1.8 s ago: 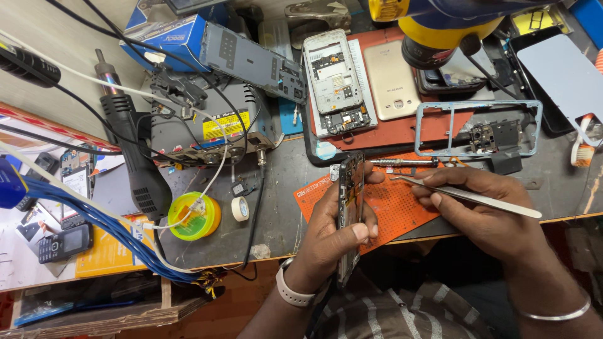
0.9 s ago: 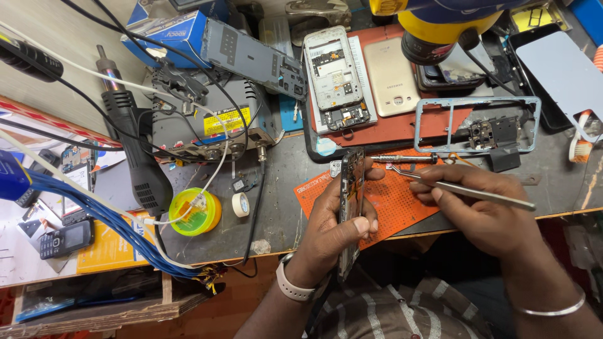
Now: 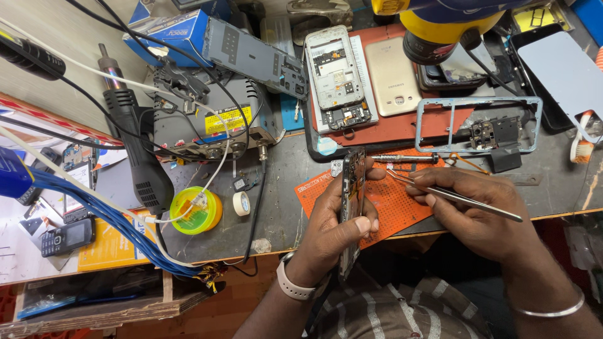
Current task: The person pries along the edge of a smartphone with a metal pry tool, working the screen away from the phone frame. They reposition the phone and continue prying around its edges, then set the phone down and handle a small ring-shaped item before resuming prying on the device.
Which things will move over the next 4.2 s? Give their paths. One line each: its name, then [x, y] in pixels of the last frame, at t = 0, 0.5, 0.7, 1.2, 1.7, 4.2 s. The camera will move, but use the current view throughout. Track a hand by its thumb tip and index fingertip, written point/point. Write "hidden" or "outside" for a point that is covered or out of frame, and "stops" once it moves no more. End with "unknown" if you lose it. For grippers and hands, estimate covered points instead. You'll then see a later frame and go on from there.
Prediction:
black smartphone with open back: [352, 210] [352, 209] [352, 209] [351, 210] [351, 211] [357, 179]
curved metal tweezers (pry tool): [455, 197] [452, 199] [452, 199] [455, 192] [461, 184] [398, 163]
left hand: [365, 225]/[371, 160] [364, 224]/[370, 159] [364, 224]/[370, 161] [363, 222]/[370, 160] [363, 216]/[368, 160] [363, 181]/[356, 142]
right hand: [428, 198]/[419, 179] [428, 199]/[417, 180] [426, 199]/[416, 182] [434, 192]/[421, 179] [440, 190]/[428, 173] [425, 184]/[418, 175]

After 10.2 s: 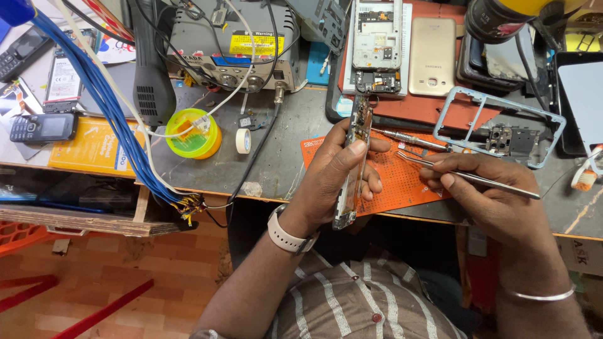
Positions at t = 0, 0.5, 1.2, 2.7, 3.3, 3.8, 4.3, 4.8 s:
black smartphone with open back: [353, 164] [352, 163] [372, 146] [348, 163] stops
curved metal tweezers (pry tool): [469, 176] [471, 174] [431, 108] stops
small white tape roll: [243, 141] [243, 141] [243, 141] [328, 232] [386, 268] [418, 270] [428, 264] [413, 281]
left hand: [357, 143]/[368, 124] [360, 140]/[369, 119] [377, 176]/[357, 113] [314, 221]/[323, 213] [381, 258]/[384, 253] [415, 260]/[414, 255] [442, 293]/[434, 253] [415, 308]/[414, 293]
right hand: [448, 178]/[439, 168] [452, 175]/[442, 163] [429, 130]/[438, 121] [403, 278]/[420, 252] [398, 293]/[412, 275] [434, 294]/[441, 278] [446, 271]/[447, 270] [517, 240]/[510, 236]

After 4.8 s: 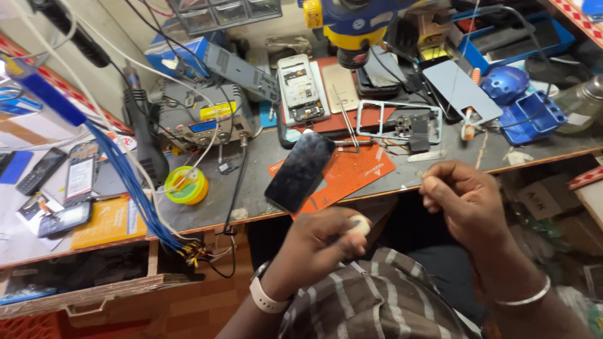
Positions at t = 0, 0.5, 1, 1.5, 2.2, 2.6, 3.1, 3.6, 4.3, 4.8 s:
small white tape roll: [359, 226] [361, 216] [373, 220] [388, 234] [385, 228] [389, 232] [381, 224] [393, 226] [384, 227] [379, 232]
left hand: [363, 242]/[364, 236] [363, 225]/[366, 227] [378, 225]/[380, 227] [408, 228]/[389, 232] [406, 227]/[387, 231] [408, 231]/[397, 230] [401, 223]/[384, 228] [414, 228]/[394, 230] [401, 226]/[381, 229] [396, 232]/[374, 234]
right hand: [426, 182]/[423, 182] [419, 209]/[410, 205] [437, 220]/[434, 215] [412, 234]/[410, 228] [414, 232]/[415, 223] [414, 234]/[415, 232] [434, 229]/[432, 218] [419, 229]/[421, 226] [473, 193]/[467, 191] [475, 185]/[467, 185]

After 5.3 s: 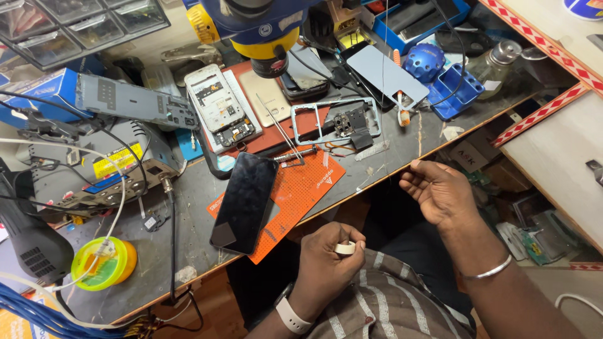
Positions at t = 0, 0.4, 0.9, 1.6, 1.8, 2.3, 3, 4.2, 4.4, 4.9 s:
black smartphone with open back: [244, 203] [244, 203] [244, 203] [250, 190] [245, 188] [203, 195] [208, 197] [207, 200] [206, 196] [208, 193]
curved metal tweezers (pry tool): [282, 129] [282, 129] [282, 129] [282, 129] [282, 129] [282, 129] [282, 129] [271, 120] [265, 118] [286, 201]
small white tape roll: [345, 248] [343, 250] [298, 260] [184, 213] stops
left hand: [361, 244]/[341, 253] [359, 247]/[339, 257] [314, 250]/[303, 262] [262, 217]/[207, 198] [256, 218]/[215, 196] [198, 219]/[199, 189] [204, 224]/[203, 192] [197, 225]/[202, 191] stops
right hand: [416, 163]/[415, 166] [419, 161]/[418, 166] [402, 188]/[400, 197] [321, 258]/[316, 247] [319, 269]/[309, 246] [276, 278]/[227, 208] [302, 191]/[311, 188] [277, 136]/[291, 134] [277, 132]/[296, 141] [268, 200]/[274, 194]

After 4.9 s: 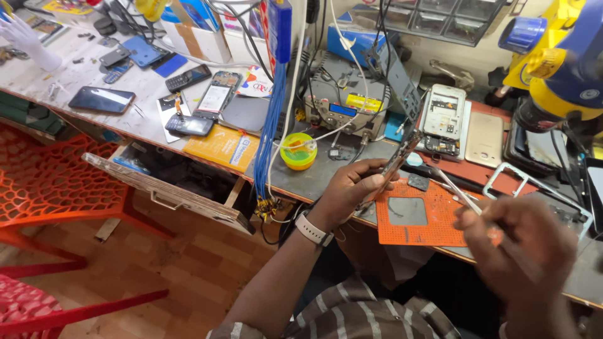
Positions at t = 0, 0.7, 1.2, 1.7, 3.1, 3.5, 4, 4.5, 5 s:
black smartphone with open back: [391, 169] [393, 165] [394, 166] [393, 165] [421, 197] [417, 212] stops
curved metal tweezers (pry tool): [485, 218] [426, 232] [431, 225] [532, 229] [535, 233] [524, 230] [516, 228] stops
left hand: [378, 178]/[390, 163] [378, 176]/[390, 162] [379, 177]/[389, 162] [376, 180]/[388, 165] [392, 200]/[402, 187] [390, 209]/[402, 198] [387, 209]/[401, 200] [395, 212]/[402, 202] [392, 212]/[402, 202]
right hand: [468, 206]/[479, 206] [414, 219]/[417, 205] [415, 213]/[420, 200] [505, 209]/[507, 209] [505, 219]/[508, 206] [498, 219]/[498, 207] [492, 226]/[489, 213] stops

